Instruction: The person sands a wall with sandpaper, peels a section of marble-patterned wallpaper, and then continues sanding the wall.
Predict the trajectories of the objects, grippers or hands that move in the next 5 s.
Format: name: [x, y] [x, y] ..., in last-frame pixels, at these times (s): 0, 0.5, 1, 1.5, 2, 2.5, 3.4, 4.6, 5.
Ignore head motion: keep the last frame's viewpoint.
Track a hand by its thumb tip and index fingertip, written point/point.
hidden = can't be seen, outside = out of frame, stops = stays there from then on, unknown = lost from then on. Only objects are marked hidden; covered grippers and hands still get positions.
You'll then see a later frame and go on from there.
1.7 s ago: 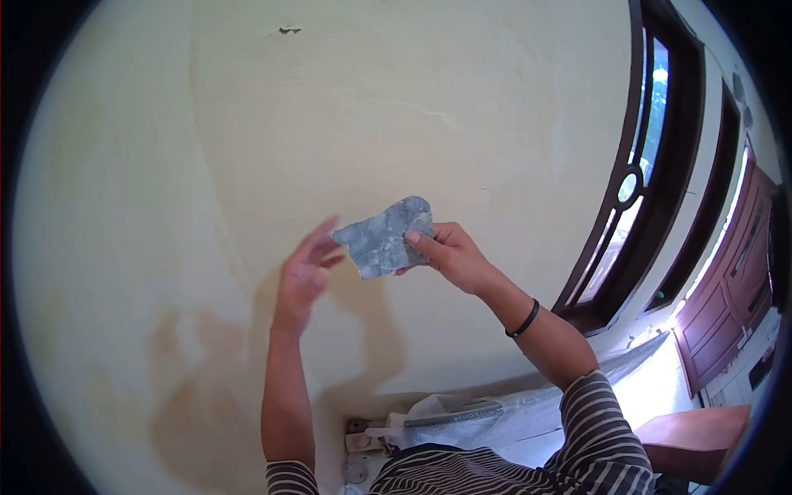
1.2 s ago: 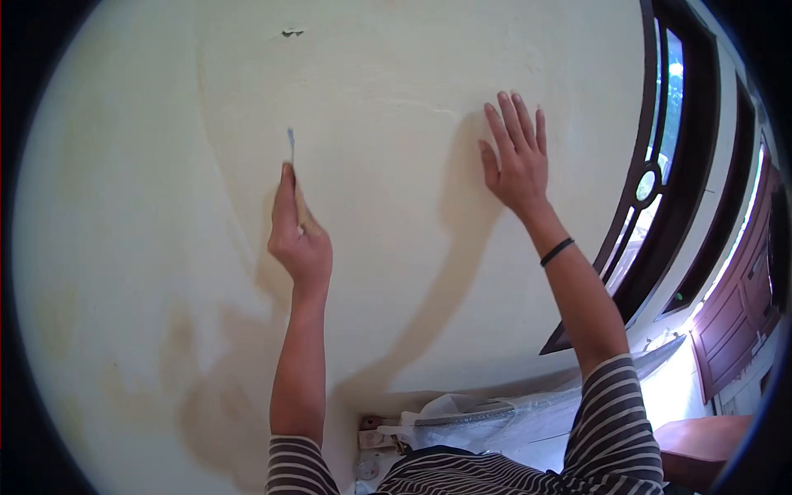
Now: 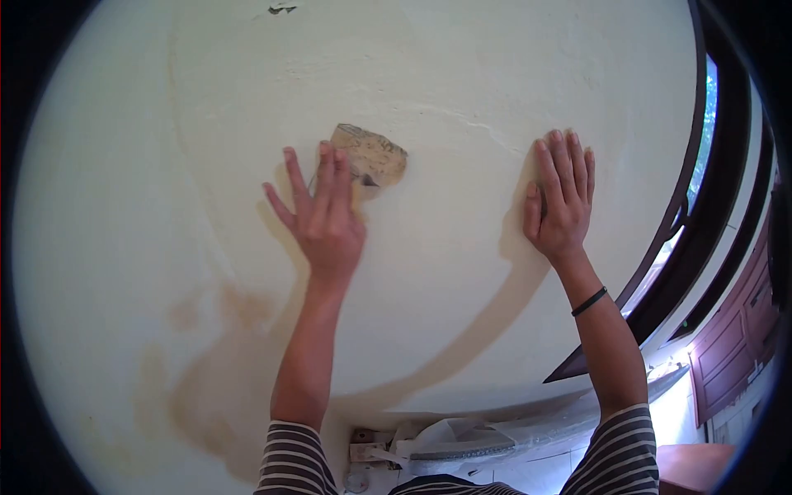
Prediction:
gray and tan sandpaper piece: [359, 165] [353, 153] [387, 161] [436, 172] [471, 186] [441, 214] [293, 218] [419, 256] [416, 252]
left hand: [344, 184]/[343, 149] [344, 195]/[364, 147] [376, 198]/[400, 154] [414, 205]/[443, 168] [444, 214]/[468, 188] [410, 229]/[434, 207] [280, 234]/[279, 204] [430, 269]/[433, 245] [425, 259]/[429, 240]

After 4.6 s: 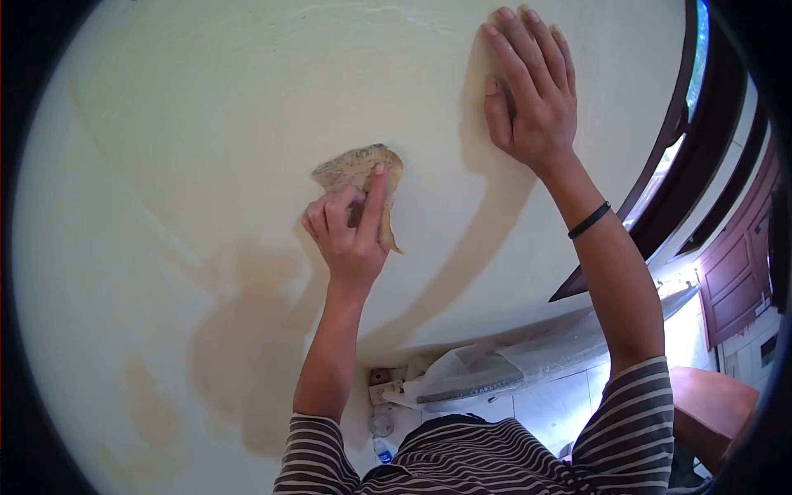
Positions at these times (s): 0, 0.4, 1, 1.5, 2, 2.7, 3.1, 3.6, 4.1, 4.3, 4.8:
gray and tan sandpaper piece: [363, 186] [357, 182] [292, 239] [311, 258] [357, 329] [393, 203] [387, 187] [396, 200] [404, 191] [397, 179] [411, 202]
left hand: [380, 197]/[376, 169] [373, 187]/[368, 165] [257, 246]/[279, 190] [275, 268]/[318, 206] [349, 334]/[359, 306] [404, 212]/[408, 182] [401, 188]/[392, 158] [401, 197]/[399, 165] [408, 189]/[405, 155] [401, 176]/[397, 141] [416, 197]/[409, 167]
right hand: [504, 82]/[495, 28] [506, 84]/[497, 31] [504, 76]/[488, 29] [504, 75]/[489, 27] [404, 348]/[387, 300] [500, 106]/[500, 52] [503, 108]/[500, 59] [508, 113]/[506, 67] [505, 106]/[501, 59] stops

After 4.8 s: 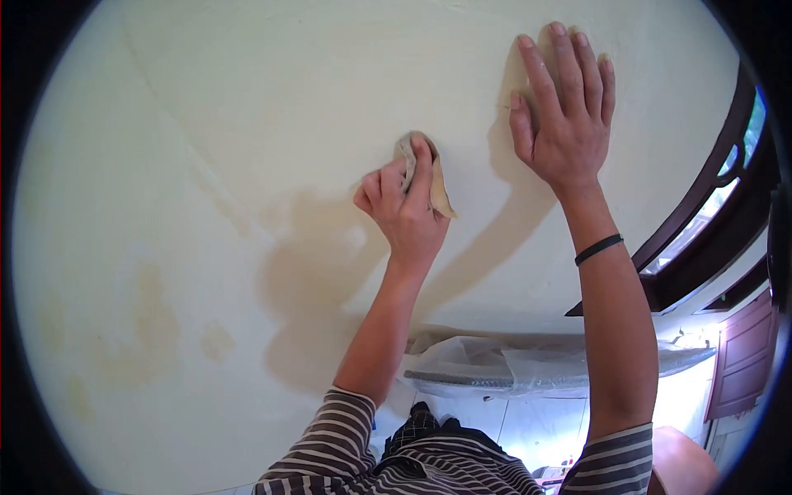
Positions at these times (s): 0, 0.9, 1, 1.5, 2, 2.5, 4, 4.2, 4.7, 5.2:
gray and tan sandpaper piece: [423, 173] [409, 136] [426, 167] [396, 164] [360, 114] [373, 103] [437, 212] [440, 282] [479, 394] [462, 397]
left hand: [431, 170]/[425, 139] [424, 138]/[412, 101] [431, 162]/[422, 128] [399, 155]/[387, 140] [389, 106]/[353, 110] [385, 108]/[376, 72] [429, 232]/[440, 187] [446, 295]/[445, 259] [471, 407]/[469, 362] [458, 409]/[471, 367]
right hand: [522, 89]/[520, 40] [524, 92]/[521, 41] [524, 91]/[522, 39] [510, 97]/[516, 48] [544, 104]/[561, 58] [512, 101]/[522, 38] [522, 100]/[522, 45] [520, 155]/[541, 94] [498, 397]/[528, 369] [439, 423]/[463, 388]

